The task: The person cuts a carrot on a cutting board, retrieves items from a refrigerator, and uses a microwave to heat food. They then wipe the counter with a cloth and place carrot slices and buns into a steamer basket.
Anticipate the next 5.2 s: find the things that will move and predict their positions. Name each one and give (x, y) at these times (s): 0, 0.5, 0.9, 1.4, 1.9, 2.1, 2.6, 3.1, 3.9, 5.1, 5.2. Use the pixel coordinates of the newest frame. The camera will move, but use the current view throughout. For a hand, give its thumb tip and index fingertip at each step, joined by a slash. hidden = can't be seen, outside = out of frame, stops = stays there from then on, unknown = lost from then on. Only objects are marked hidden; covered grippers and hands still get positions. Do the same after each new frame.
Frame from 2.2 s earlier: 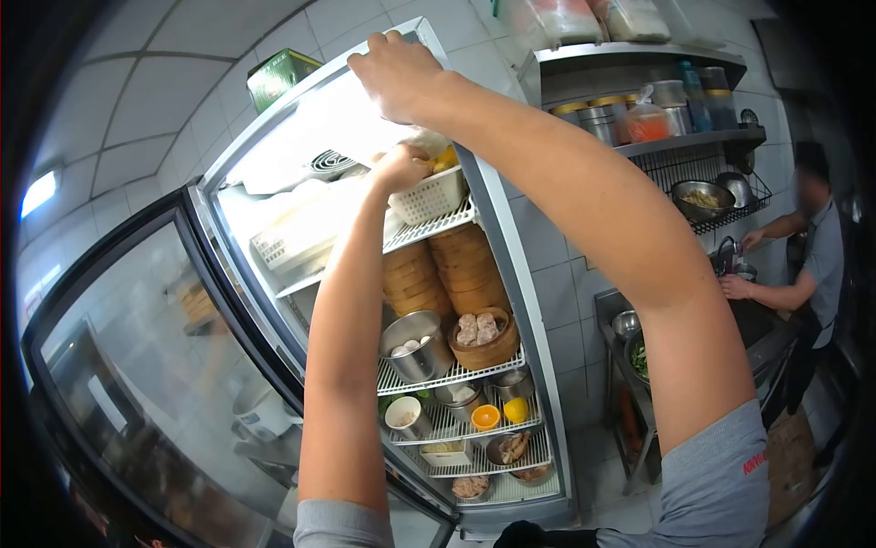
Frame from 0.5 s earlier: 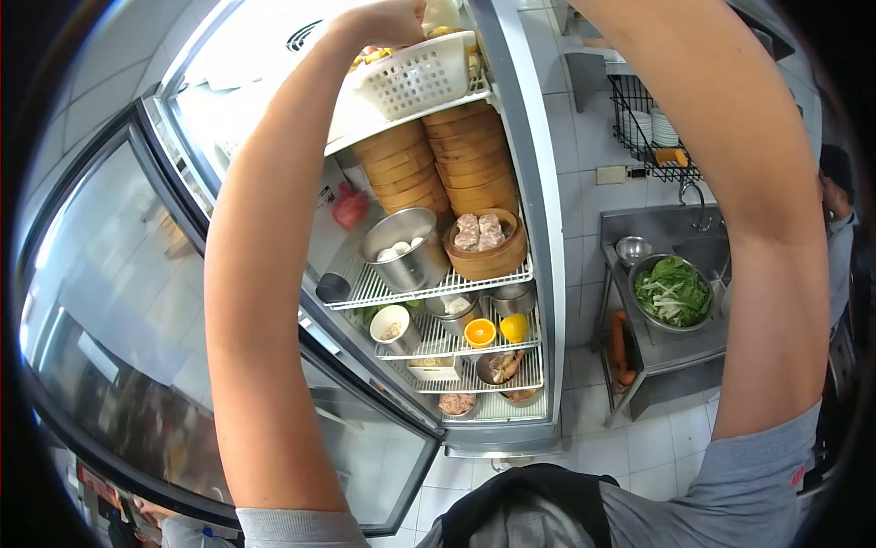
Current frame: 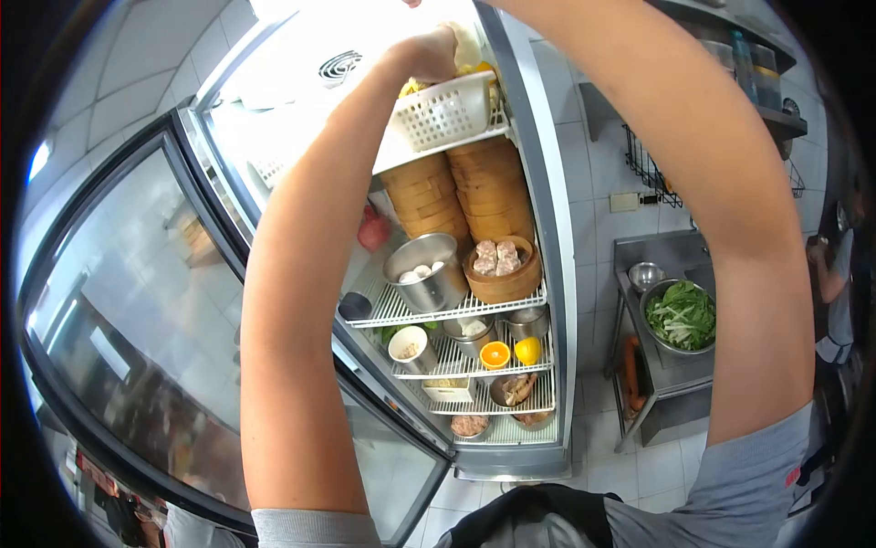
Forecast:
yellow banana: hidden (420, 83) (384, 86) (354, 451) outside outside hidden hidden hidden outside outside
glass refrigerator door: (153, 336) (153, 336) (153, 336) (153, 336) (153, 336) (153, 336) (313, 458) (366, 514) stops

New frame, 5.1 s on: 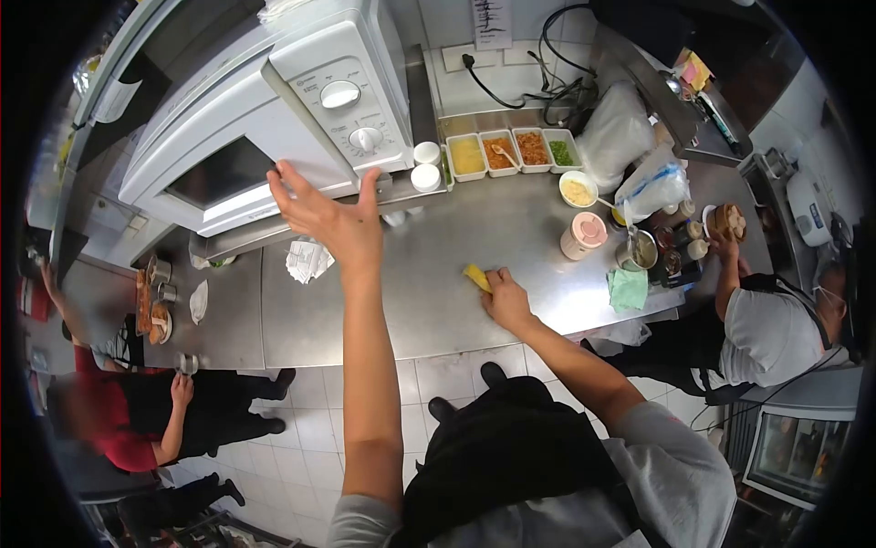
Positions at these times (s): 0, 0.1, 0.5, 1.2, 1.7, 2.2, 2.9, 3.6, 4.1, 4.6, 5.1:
yellow banana: (480, 279) (482, 281) (476, 288) (470, 307) (470, 307) (470, 307) (470, 307) (470, 307) (470, 307) (470, 307) (473, 295)
white microwave door: (226, 164) (230, 169) (195, 261) (159, 311) (159, 311) (159, 311) (159, 311) (159, 311) (159, 311) (170, 332) (110, 362)
white plate of pork belly: hidden hidden (241, 142) (231, 141) (226, 144) (199, 183) (275, 341) (270, 351) (228, 305) hidden hidden
left hand: (373, 170)/(280, 160) (361, 184)/(271, 176) (308, 317)/(253, 313) (242, 310)/(242, 281) (206, 166)/(232, 160) (200, 213)/(214, 201) (325, 375)/(293, 364) (303, 426)/(299, 414) (331, 485)/(328, 477) (228, 418)/(234, 405) (135, 464)/(105, 389)
right hand: (483, 292)/(486, 276) (485, 290)/(488, 274) (477, 289)/(482, 270) (260, 121)/(264, 133) (274, 116)/(275, 125) (272, 155)/(275, 159) (386, 302)/(371, 284) (322, 339)/(315, 332) (260, 304)/(263, 295) (337, 324)/(336, 314) (476, 302)/(481, 284)

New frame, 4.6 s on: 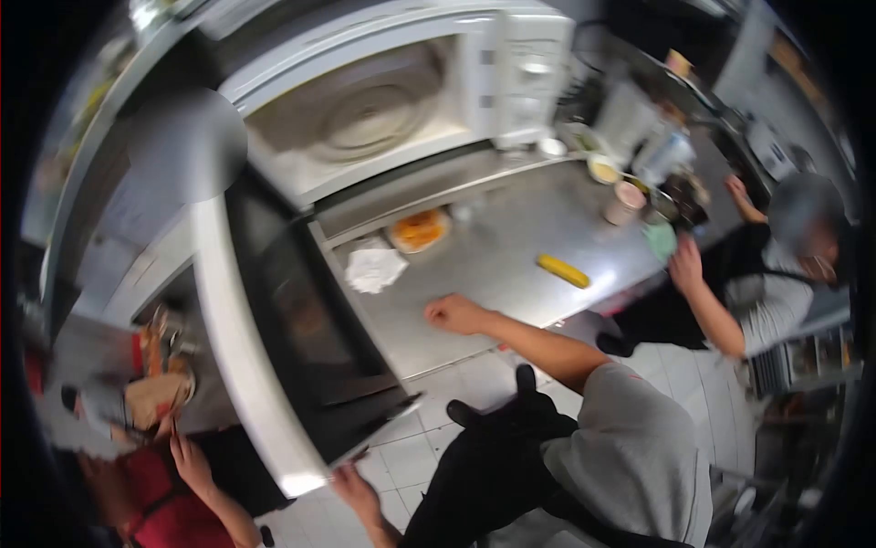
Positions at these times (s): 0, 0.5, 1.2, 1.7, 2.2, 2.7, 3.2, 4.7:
yellow banana: (563, 270) (555, 267) (420, 162) (352, 109) hidden hidden hidden hidden
white microwave door: (294, 329) (351, 283) (193, 303) (194, 285) (312, 171) (346, 131) (367, 125) (367, 125)
left hand: (344, 454)/(342, 439) outside/(225, 421) (420, 519)/(344, 373) (361, 537)/(314, 417) (556, 177)/(522, 90) (502, 61)/(479, 16) (493, 51)/outside (407, 382)/(404, 366)
right hand: (435, 322)/(430, 314) (556, 275)/(557, 257) (414, 156)/(407, 148) (342, 115)/(351, 84) (573, 197)/(568, 179) (565, 208)/(550, 197) (545, 129)/(551, 137) (535, 128)/(532, 151)

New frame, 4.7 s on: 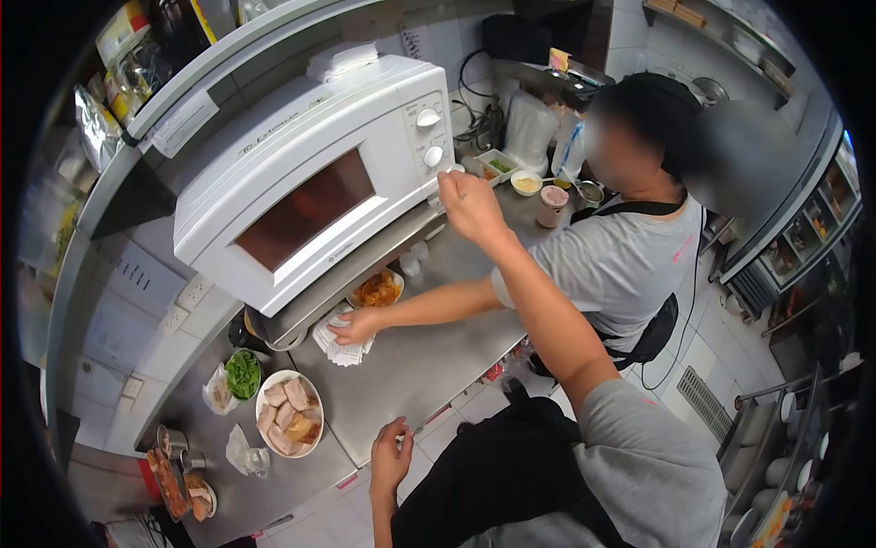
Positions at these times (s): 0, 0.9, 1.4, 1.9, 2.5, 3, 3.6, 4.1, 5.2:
blue-gray cloth: hidden hidden hidden hidden (815, 430) (815, 430) (815, 430) (805, 430) (791, 445)
left hand: (411, 429)/(404, 417) (492, 451)/(485, 440) (543, 398)/(538, 390) (483, 240)/(496, 243) (680, 380)/(688, 373) (748, 413)/(757, 405) (814, 393)/(818, 383) (809, 443)/(813, 433) (791, 191)/(785, 185)
right hand: (444, 170)/(449, 190) (587, 423)/(595, 429) (630, 457)/(627, 469) (631, 464)/(625, 473) (638, 481)/(626, 490) (648, 518)/(638, 524) (697, 506)/(688, 508) (767, 481)/(763, 482) (805, 441)/(803, 454)

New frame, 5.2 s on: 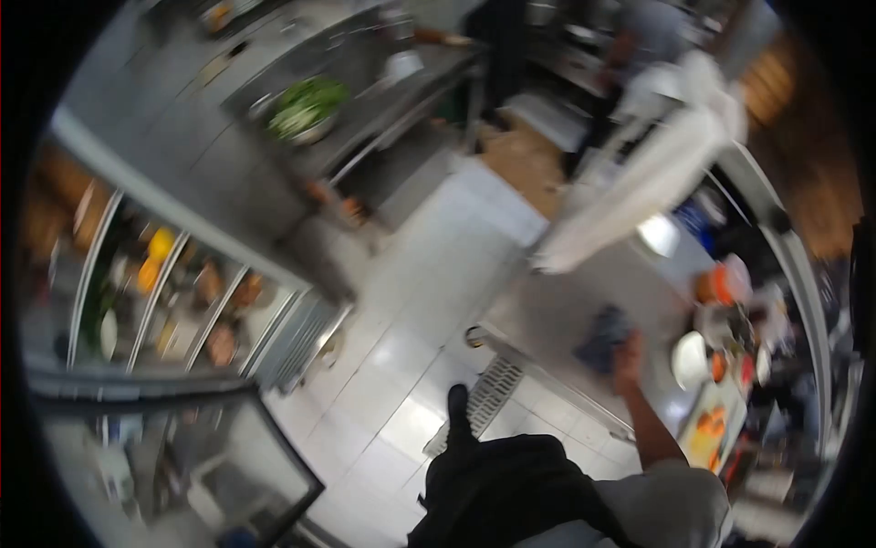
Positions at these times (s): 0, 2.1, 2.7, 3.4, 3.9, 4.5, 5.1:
blue-gray cloth: (605, 342) (595, 344) (554, 324) (640, 349) (621, 352) (611, 339) (614, 348)
knotted white towel: (643, 171) (643, 171) (599, 197) (625, 221) (629, 203) stops
left hand: outside (319, 277)/(323, 287) (562, 170)/(544, 149) (549, 305)/(551, 314) (545, 397)/(552, 381) (606, 355)/(610, 346) (615, 366)/(608, 362)
right hand: (625, 335)/(641, 323) (622, 337)/(627, 331) (574, 342)/(576, 326) (650, 378)/(661, 367) (570, 463)/(570, 452) (606, 516)/(606, 508) (812, 451)/(813, 441)

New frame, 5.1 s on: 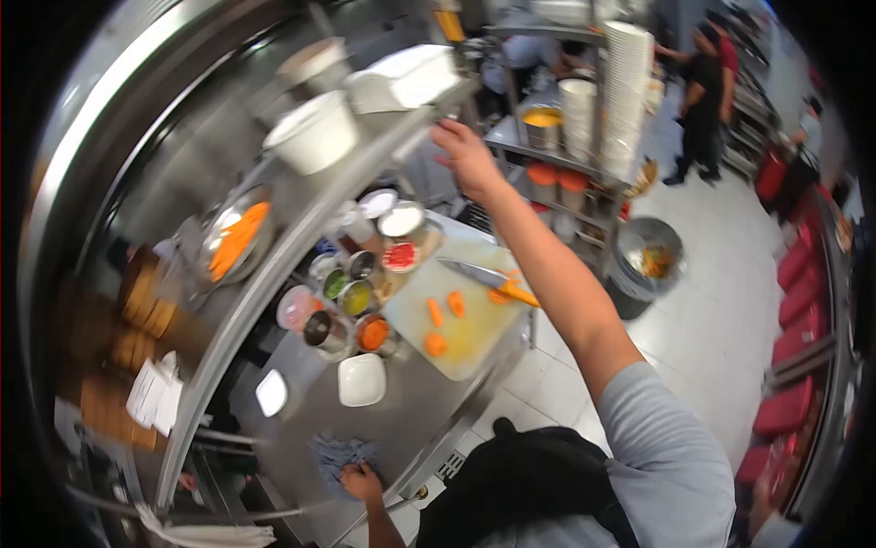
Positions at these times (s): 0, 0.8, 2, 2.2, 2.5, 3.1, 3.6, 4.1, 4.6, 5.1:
white order ticket: hidden hidden hidden hidden hidden (779, 402) (758, 328) (677, 365) (470, 387) (287, 402)
right hand: (435, 134)/(434, 129) (75, 350)/(75, 324) unknown

